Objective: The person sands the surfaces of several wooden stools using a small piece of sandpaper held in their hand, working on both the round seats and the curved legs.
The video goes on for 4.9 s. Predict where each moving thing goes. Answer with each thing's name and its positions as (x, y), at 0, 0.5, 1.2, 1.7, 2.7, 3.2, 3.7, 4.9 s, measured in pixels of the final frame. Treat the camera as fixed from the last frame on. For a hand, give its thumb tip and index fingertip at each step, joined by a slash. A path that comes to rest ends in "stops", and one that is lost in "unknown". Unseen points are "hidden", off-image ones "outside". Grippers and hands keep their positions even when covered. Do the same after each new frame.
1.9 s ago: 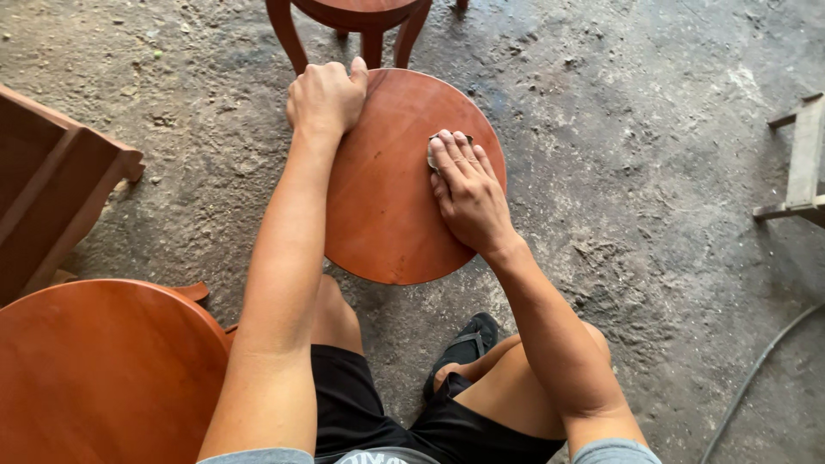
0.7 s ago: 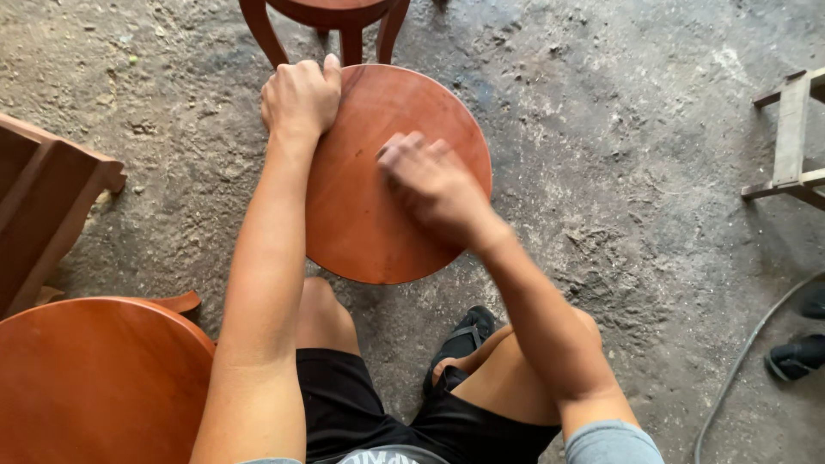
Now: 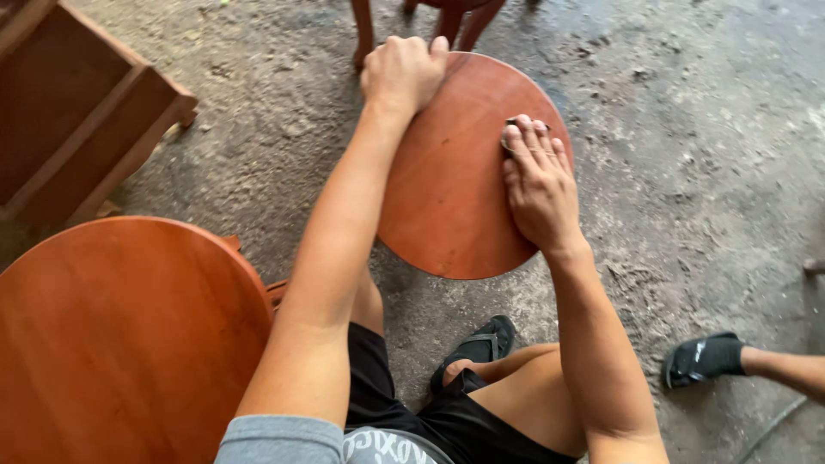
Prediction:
small piece of sandpaper: (522, 135) (522, 133) (519, 134) (516, 134) (516, 135) (515, 135) (515, 134) (424, 133)
round wooden stool with dark-streaked seat: (464, 165) (465, 162) (459, 162) (457, 162) (460, 163) (458, 162) (457, 164) (443, 154)
left hand: (438, 36)/(415, 59) (440, 33)/(416, 58) (434, 36)/(407, 62) (433, 37)/(407, 54) (433, 41)/(412, 47) (435, 41)/(411, 48) (433, 40)/(406, 67) (403, 0)/(401, 52)
right hand: (509, 160)/(511, 127) (510, 158)/(512, 125) (507, 159)/(508, 127) (506, 159)/(507, 126) (507, 160)/(507, 128) (506, 160)/(506, 129) (502, 159)/(505, 126) (432, 161)/(425, 121)

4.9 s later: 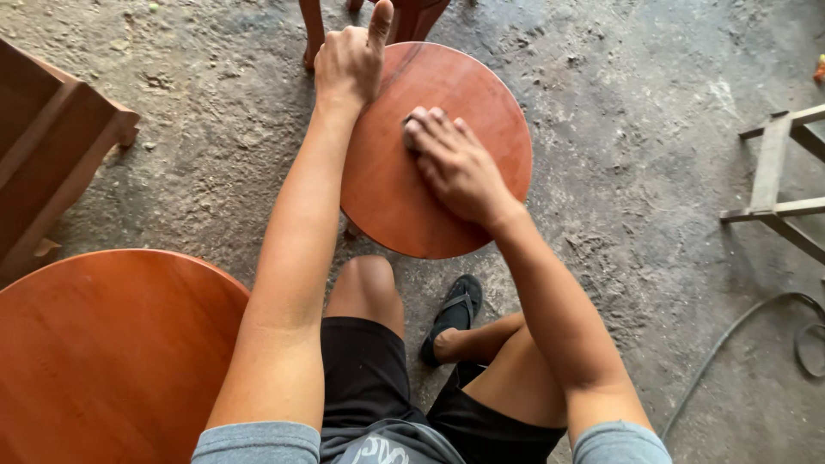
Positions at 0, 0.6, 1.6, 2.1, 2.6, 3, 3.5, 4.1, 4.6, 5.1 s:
small piece of sandpaper: (418, 131) (399, 63) (411, 235) (424, 188) (481, 122) (481, 122) (478, 119) (496, 97) (474, 100) (472, 103)
round wooden stool with dark-streaked seat: (431, 150) (427, 150) (421, 151) (419, 144) (422, 139) (422, 139) (418, 138) (432, 127) (426, 126) (434, 125)
left hand: (388, 7)/(378, 55) (385, 7)/(383, 38) (394, 46)/(373, 54) (389, 36)/(369, 51) (386, 26)/(374, 38) (405, 41)/(402, 21) (391, 23)/(366, 39) (346, 129)/(321, 96) (434, 243)/(361, 186) (389, 209)/(360, 182)
right hand: (428, 157)/(417, 120) (398, 80)/(390, 43) (427, 267)/(405, 237) (442, 223)/(426, 187) (474, 152)/(471, 116) (473, 153)/(469, 116) (472, 148)/(468, 114) (487, 128)/(486, 93) (474, 128)/(468, 91) (474, 129)/(464, 97)

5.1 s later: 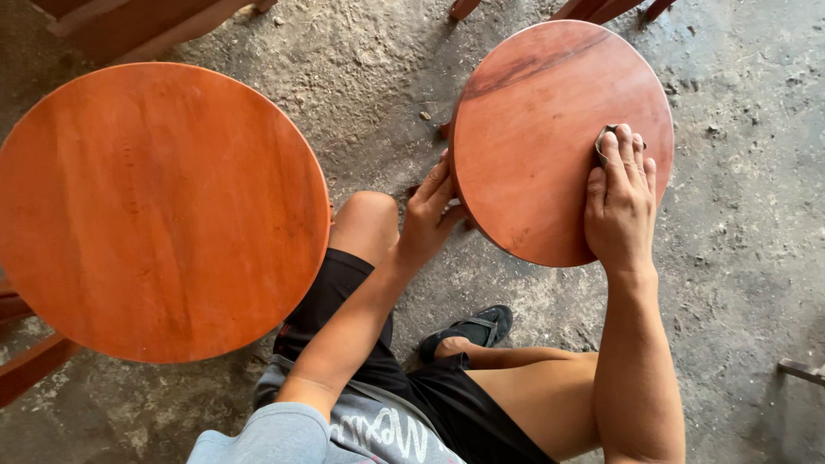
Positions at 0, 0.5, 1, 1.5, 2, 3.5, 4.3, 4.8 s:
small piece of sandpaper: (614, 143) (609, 135) (609, 137) (609, 138) (621, 137) (685, 198) (699, 213) (693, 212)
round wooden stool with dark-streaked seat: (561, 144) (554, 145) (552, 142) (559, 143) (569, 140) (617, 190) (641, 207) (634, 205)
left hand: (468, 199)/(459, 160) (461, 202)/(454, 159) (450, 183)/(438, 154) (439, 192)/(415, 170) (447, 192)/(419, 170) (483, 238)/(444, 207) (474, 227)/(436, 203) (552, 285)/(513, 214)
right hand: (601, 169)/(609, 133) (596, 165)/(603, 127) (600, 163)/(608, 126) (600, 165)/(608, 127) (609, 163)/(620, 126) (680, 211)/(690, 183) (692, 223)/(704, 198) (686, 221)/(699, 197)

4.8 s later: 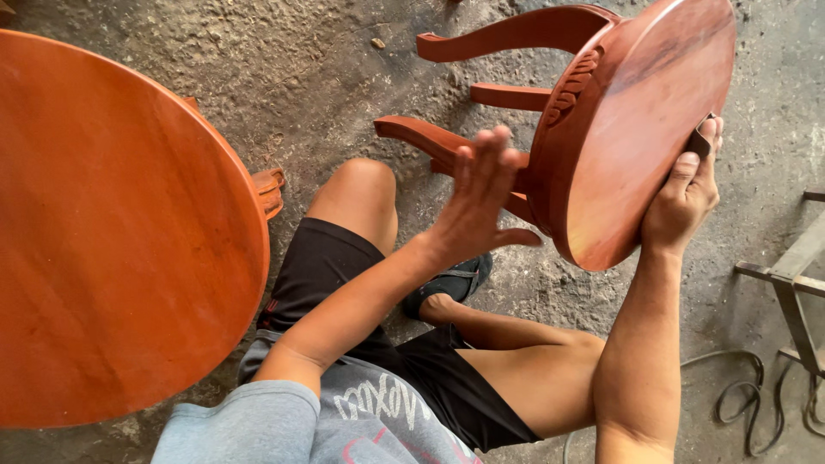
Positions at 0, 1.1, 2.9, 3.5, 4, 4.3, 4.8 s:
small piece of sandpaper: (701, 139) (623, 150) hidden (553, 60) (476, 73) (438, 64) (374, 49)
round wooden stool with dark-streaked seat: (634, 129) (578, 119) (642, 93) (638, 90) (647, 86) (646, 89) (645, 82)
left hand: (540, 224)/(507, 144) (540, 175)/(521, 101) (553, 7)/outside (533, 89)/(542, 55) (472, 96)/(479, 67) (443, 83)/(442, 49) (365, 77)/(363, 42)
right hand: (693, 150)/(710, 121) (642, 182)/(627, 143) (567, 138)/(653, 91) (579, 138)/(660, 96) (607, 136)/(685, 107) (614, 135)/(691, 99) (620, 131)/(692, 95)

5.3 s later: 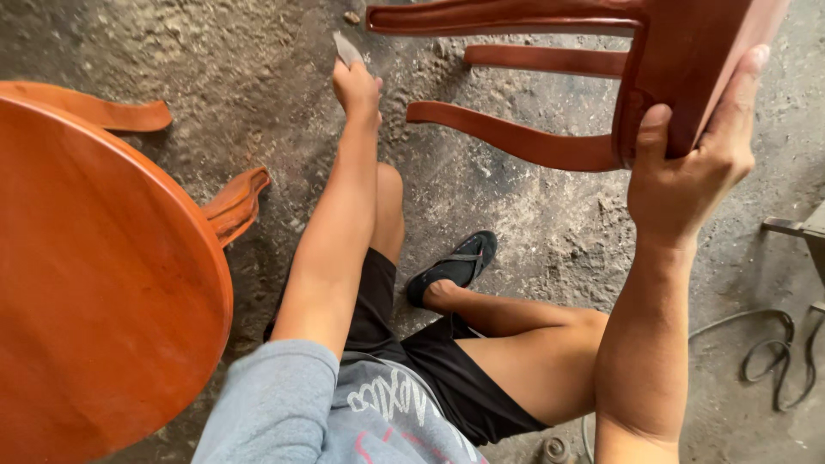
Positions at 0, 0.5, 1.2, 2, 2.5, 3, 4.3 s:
small piece of sandpaper: (348, 50) (438, 12) (396, 45) (348, 81) (544, 121) (550, 117) (408, 92)
round wooden stool with dark-streaked seat: (690, 54) (695, 65) (674, 85) (659, 87) (645, 93) (633, 92) (646, 83)
left hand: (356, 65)/(353, 55) (425, 2)/outside (554, 17)/(539, 33) (344, 66)/(355, 65) (552, 160)/(556, 126) (575, 159)/(578, 123) (423, 114)/(412, 77)
right hand: (655, 121)/(754, 68) (655, 106)/(749, 67) (641, 124)/(728, 57) (646, 120)/(686, 69) (637, 112)/(667, 76) (635, 109)/(657, 85) (651, 90)/(672, 104)

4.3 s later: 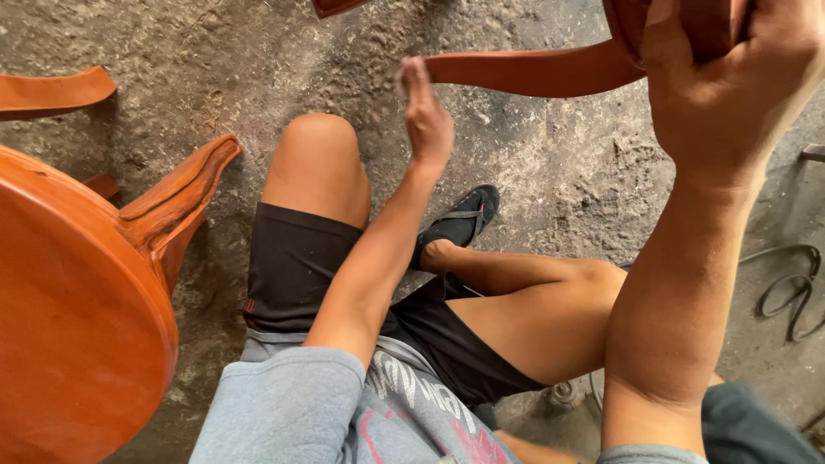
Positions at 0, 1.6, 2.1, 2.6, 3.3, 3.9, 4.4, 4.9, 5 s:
small piece of sandpaper: (407, 75) (394, 57) (406, 68) (451, 110) (491, 47) (560, 94) (647, 255) (618, 186) (609, 188)
round wooden stool with dark-streaked seat: (670, 26) hidden hidden (561, 52) (525, 57) (533, 32) (808, 64) (763, 65) (762, 68)
left hand: (425, 97)/(409, 58) (381, 59)/(401, 46) (516, 65)/(535, 45) (410, 118)/(424, 82) (484, 33)/(473, 6) (541, 81)/(541, 69) (668, 250)/(726, 222) (637, 183)/(710, 139) (631, 190)/(714, 143)

